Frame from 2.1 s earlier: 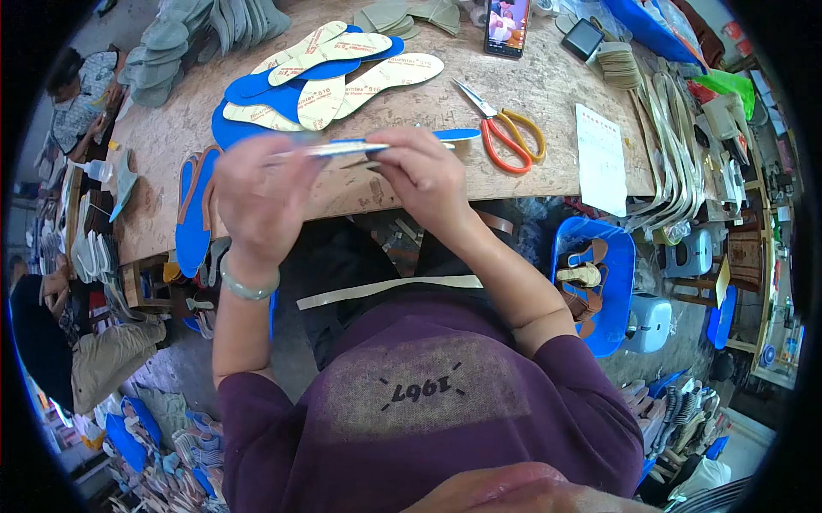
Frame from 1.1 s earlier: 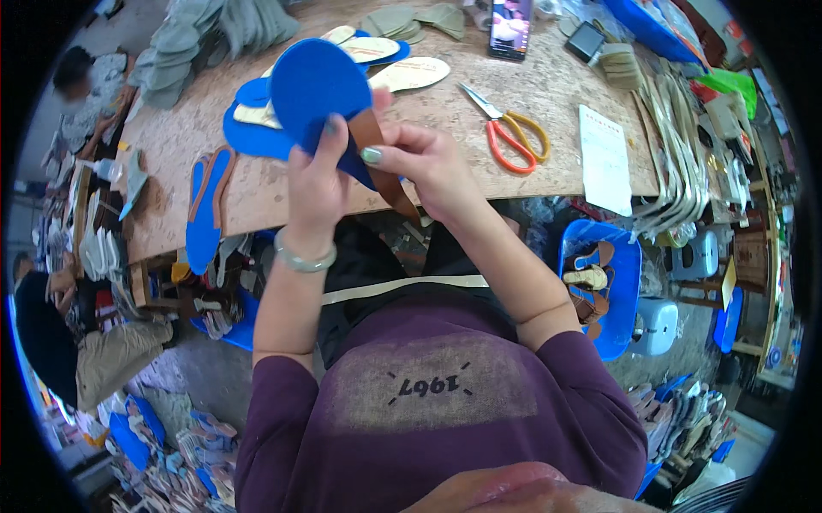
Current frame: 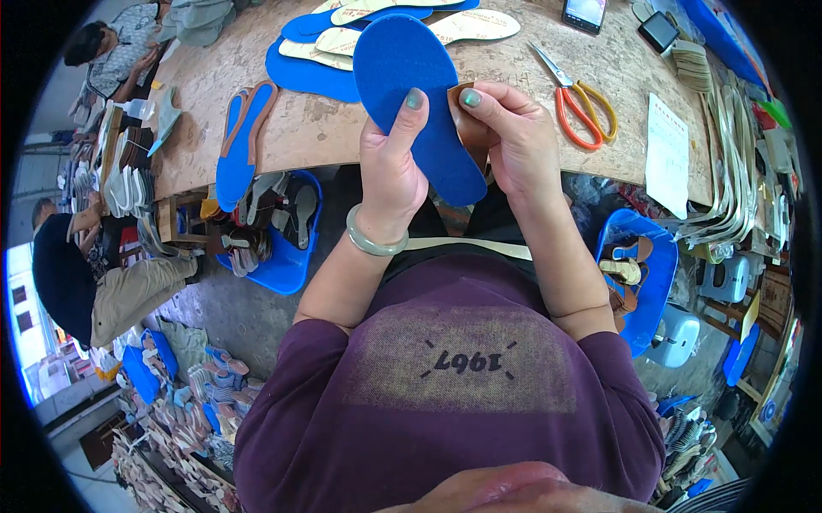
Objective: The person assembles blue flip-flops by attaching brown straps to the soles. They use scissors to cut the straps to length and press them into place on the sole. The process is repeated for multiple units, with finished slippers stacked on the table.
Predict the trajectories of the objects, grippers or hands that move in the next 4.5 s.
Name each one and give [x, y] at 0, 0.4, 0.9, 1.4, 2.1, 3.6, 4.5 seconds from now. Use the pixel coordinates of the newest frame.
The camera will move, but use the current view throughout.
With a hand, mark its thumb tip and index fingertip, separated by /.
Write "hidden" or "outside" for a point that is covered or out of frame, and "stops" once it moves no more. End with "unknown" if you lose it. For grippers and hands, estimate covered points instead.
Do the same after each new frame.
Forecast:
blue insole with cream backing: [421, 110] [423, 114] [430, 114] [404, 115] [412, 118] [445, 120] [442, 151]
long brown strap: [471, 131] [472, 132] [458, 110] [432, 115] [436, 105] [490, 101] [471, 114]
left hand: [411, 92]/[423, 78] [421, 103]/[436, 91] [416, 85]/[447, 68] [397, 93]/[419, 68] [432, 101]/[438, 86] [464, 142]/[463, 122] [422, 87]/[457, 82]
right hand: [469, 94]/[462, 87] [466, 106]/[457, 106] [462, 121]/[453, 108] [453, 135]/[443, 130] [443, 131]/[440, 125] [504, 74]/[485, 55] [480, 118]/[478, 101]

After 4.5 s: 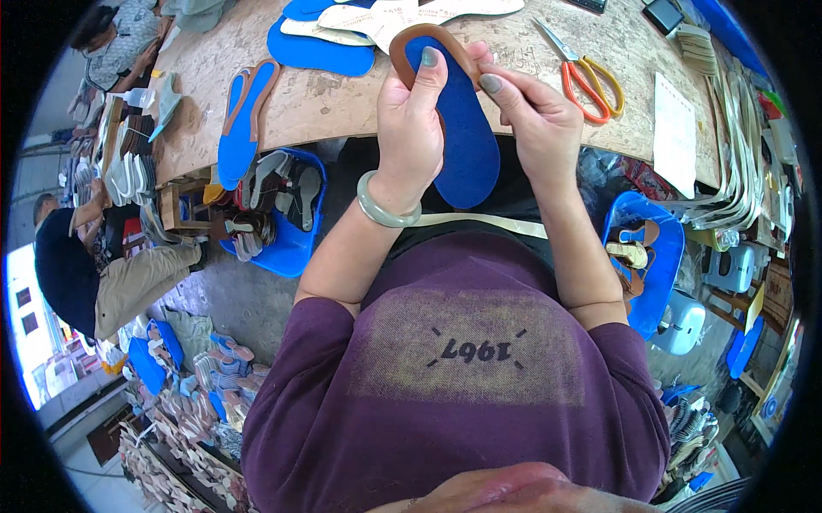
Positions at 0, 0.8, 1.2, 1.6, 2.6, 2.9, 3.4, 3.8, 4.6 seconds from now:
blue insole with cream backing: [450, 115] [435, 107] [419, 106] [386, 97] [415, 113] [438, 168] [386, 105] [369, 106] [305, 154]
orange and yellow scissors: [579, 71] [579, 71] [579, 71] [579, 71] [579, 71] [579, 71] [580, 62] [505, 188] [450, 200]
long brown strap: [478, 80] [460, 88] [454, 101] [459, 90] [470, 147] [501, 197] [490, 122] [480, 128] [437, 150]
left hand: [428, 51]/[463, 48] [433, 53]/[419, 29] [395, 41]/[393, 18] [420, 66]/[445, 61] [440, 141]/[449, 130] [404, 165]/[414, 155] [411, 89]/[425, 92] [412, 113]/[423, 108] [363, 137]/[367, 124]
right hand: [487, 83]/[484, 68] [471, 89]/[463, 79] [466, 105]/[460, 94] [477, 85]/[466, 76] [485, 140]/[472, 117] [571, 200]/[565, 178] [588, 80]/[594, 45] [521, 229]/[497, 174] [452, 250]/[449, 194]

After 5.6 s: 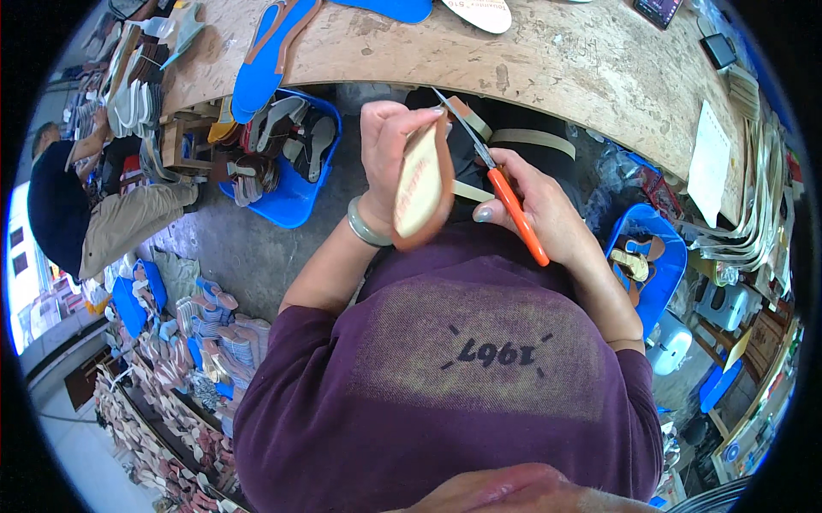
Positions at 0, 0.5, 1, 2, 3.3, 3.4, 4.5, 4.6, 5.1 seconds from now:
blue insole with cream backing: [421, 177] [387, 91] [354, 67] [313, 31] stops
blue insole with cream backing: [473, 10] [473, 10] [473, 10] outside [486, 57] [485, 59] [460, 61] [444, 59] [509, 61]
orange and yellow scissors: [496, 177] [620, 59] [626, 67] stops
long brown strap: [495, 132] [516, 134] [461, 112] [528, 137] [553, 75] [553, 75] [506, 74] [502, 79] [548, 81]
left hand: [447, 126]/[434, 112] [421, 82]/[442, 76] [382, 78]/[379, 66] outside [482, 52]/[499, 47] [481, 54]/[500, 49] [440, 26]/[482, 8] [426, 23]/[469, 5] outside
right hand: [471, 219]/[488, 160] [592, 86]/[593, 72] [453, 130]/[458, 119] [533, 148]/[530, 134] [547, 62]/[536, 57] [547, 62]/[536, 57] [520, 92]/[514, 84] [513, 99]/[502, 91] [506, 80]/[505, 71]

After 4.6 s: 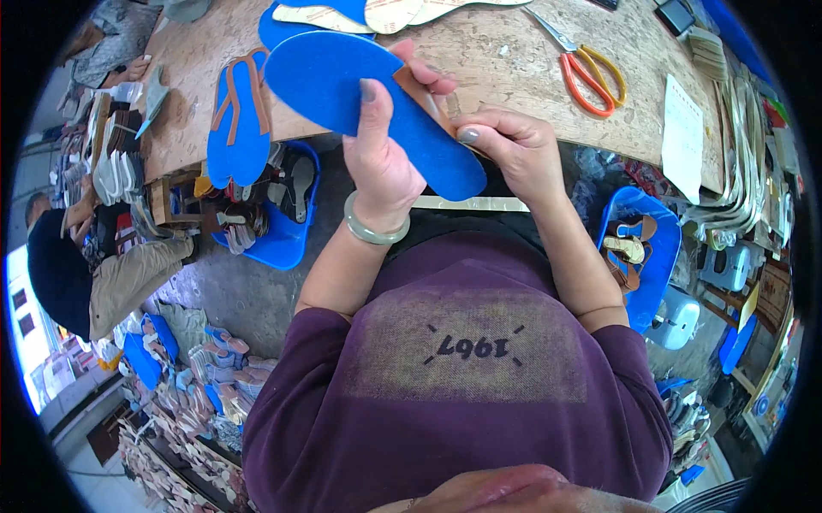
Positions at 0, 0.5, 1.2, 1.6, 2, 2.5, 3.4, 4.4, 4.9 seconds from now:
blue insole with cream backing: [383, 113] [419, 97] [414, 106] [350, 118] [478, 90] [449, 103] [431, 112] [473, 113] [468, 117]
long brown strap: [443, 118] [453, 99] [432, 101] [454, 153] [501, 95] [565, 81] [554, 69] [506, 71] [476, 91]
left hand: [358, 83]/[398, 48] [380, 34]/[418, 14] [371, 47]/[385, 31] [369, 92]/[386, 69] [494, 103]/[496, 49] [512, 110]/[517, 78] [512, 112]/[512, 91] [462, 34]/[491, 30] [461, 53]/[473, 57]
right hand: [461, 130]/[451, 124] [450, 115]/[449, 104] [476, 138]/[475, 123] [467, 175]/[468, 160] [531, 105]/[546, 105] [587, 71]/[571, 43] [576, 52]/[563, 16] [518, 74]/[511, 60] [477, 98]/[467, 89]

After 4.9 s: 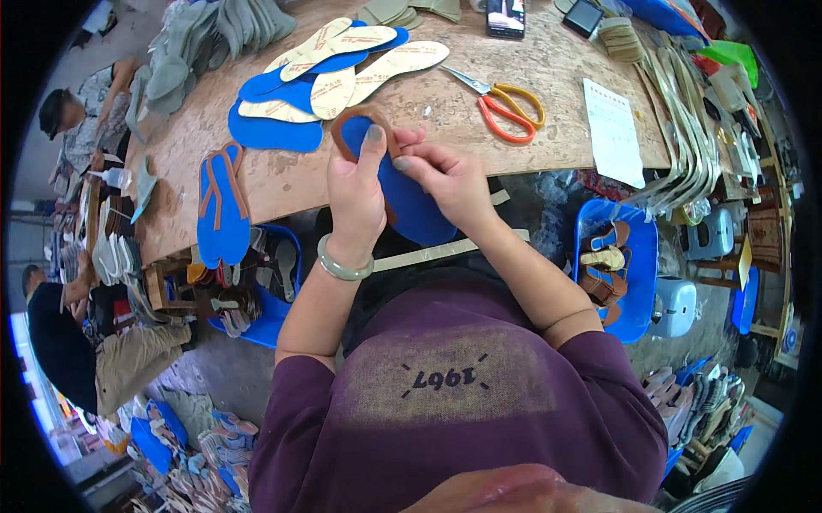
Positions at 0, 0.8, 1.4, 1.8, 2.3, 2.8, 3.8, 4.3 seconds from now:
blue insole with cream backing: [396, 180] [331, 172] [321, 166] [321, 168] [326, 176] [314, 203] [309, 113] [324, 88]
long brown strap: [398, 156] [352, 160] [389, 147] [383, 164] [368, 180] [361, 198] [473, 78] [479, 72]
left hand: [376, 129]/[389, 129] [338, 138]/[323, 95] [334, 149]/[347, 134] [333, 156]/[341, 144] [343, 167]/[344, 151] [366, 208]/[366, 190] [306, 122]/[311, 105] [343, 96]/[349, 87]
right hand: [402, 162]/[395, 156] [365, 166]/[364, 158] [387, 154]/[379, 150] [387, 164]/[381, 163] [373, 193]/[374, 185] [375, 201]/[368, 192] [638, 65]/[632, 52] [508, 119]/[501, 82]

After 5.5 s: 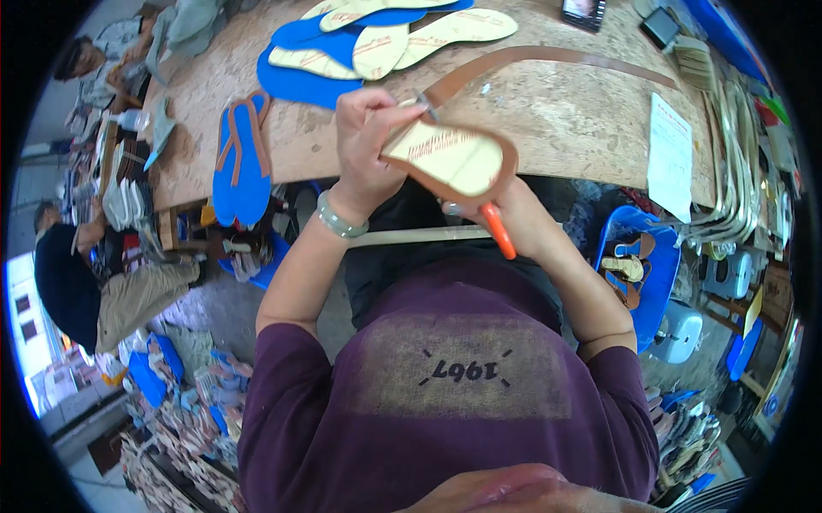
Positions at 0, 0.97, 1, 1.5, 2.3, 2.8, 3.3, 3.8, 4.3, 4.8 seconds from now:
blue insole with cream backing: [443, 156] [436, 100] [431, 102] [279, 146] [246, 170] stops
blue insole with cream backing: [372, 19] [372, 19] [372, 19] [372, 19] [382, 18] outside [418, 114] [419, 130] [418, 128] [419, 137]
orange and yellow scissors: [478, 192] [579, 131] stops
long brown strap: [539, 54] [547, 53] [547, 53] [547, 53] [553, 73] [510, 106] [498, 116] [497, 114] [510, 104] [512, 105]
left hand: [425, 138]/[418, 108] [455, 124]/[466, 111] [453, 125]/[464, 110] [306, 158]/[297, 140] [379, 10]/outside outside [388, 84]/[404, 70] [408, 105]/[422, 94] [409, 124]/[415, 97] [436, 146]/[428, 103]
right hand: [445, 207]/[459, 161] [485, 132]/[469, 132] [476, 134]/[461, 132] [450, 141]/[434, 124] [438, 141]/[425, 128] [390, 75]/[361, 50] [498, 96]/[491, 57] [484, 99]/[476, 91] [475, 110]/[465, 106] [457, 138]/[454, 124]

